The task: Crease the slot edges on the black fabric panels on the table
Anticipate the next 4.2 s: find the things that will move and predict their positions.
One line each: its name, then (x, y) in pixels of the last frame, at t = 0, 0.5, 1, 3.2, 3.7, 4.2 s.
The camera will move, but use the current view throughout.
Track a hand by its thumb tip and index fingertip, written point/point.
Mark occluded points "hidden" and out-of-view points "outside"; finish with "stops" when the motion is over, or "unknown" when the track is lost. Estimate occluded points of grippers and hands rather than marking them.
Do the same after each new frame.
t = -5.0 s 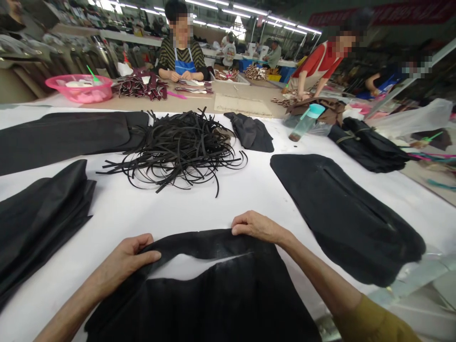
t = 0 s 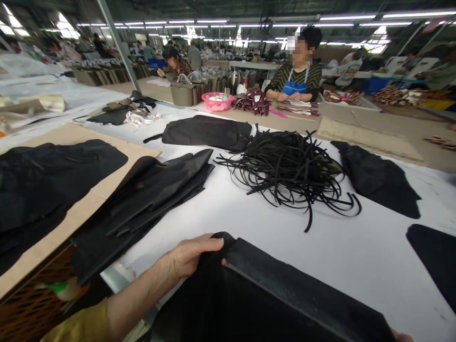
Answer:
black fabric panel with slot: (264, 309) (265, 315) (257, 309) hidden hidden (270, 320)
thin black strip: hidden hidden hidden (317, 218) (408, 244) (299, 301)
thin black strip: hidden hidden hidden (325, 247) (425, 250) (295, 317)
thin black strip: hidden hidden hidden (359, 217) (367, 241) (367, 241)
left hand: (223, 241)/(229, 254) (232, 252)/(232, 247) (211, 235)/(216, 236) unknown

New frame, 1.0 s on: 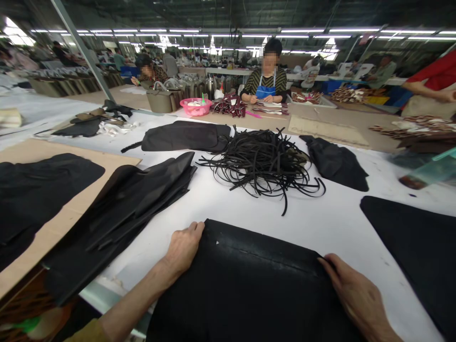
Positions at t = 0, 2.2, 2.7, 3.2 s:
thin black strip: hidden (287, 199) (346, 205) (273, 267)
thin black strip: hidden (294, 222) (356, 207) (268, 279)
thin black strip: hidden (323, 195) (330, 214) (330, 214)
right hand: (323, 261)/(325, 264) (310, 225)/(303, 227) (427, 193)/(409, 199) (277, 274)/(281, 297)

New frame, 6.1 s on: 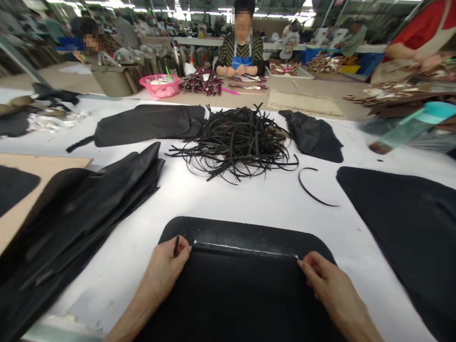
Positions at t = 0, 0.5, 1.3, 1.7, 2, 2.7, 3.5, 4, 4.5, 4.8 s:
thin black strip: (176, 247) (179, 247) hidden hidden hidden hidden (227, 286) (247, 269) (251, 245) (250, 243)
left hand: (190, 246)/(185, 257) (186, 247)/(183, 256) (186, 244)/(183, 249) (204, 275)/(223, 261) (222, 281)/(245, 267) (179, 281)/(206, 261) (239, 313)/(237, 312) (204, 275)/(200, 290) (196, 237)/(189, 244) (192, 234)/(191, 242)
right hand: (300, 262)/(307, 276) (299, 263)/(306, 276) (304, 261)/(314, 270) (285, 277)/(268, 260) (256, 275)/(244, 256) (312, 290)/(291, 263) (242, 309)/(232, 275) (297, 260)/(301, 277) (304, 248)/(306, 258) (304, 249)/(306, 257)

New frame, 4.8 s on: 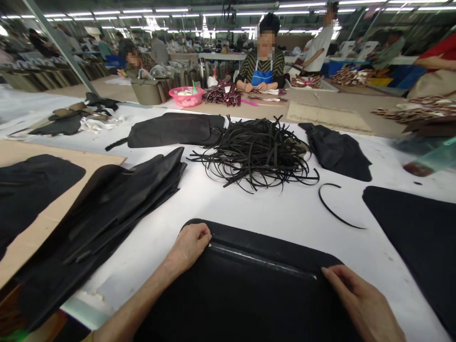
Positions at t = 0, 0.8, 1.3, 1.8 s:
left hand: (209, 236)/(208, 244) (207, 238)/(206, 243) (207, 237)/(207, 241) (197, 252)/(215, 243)

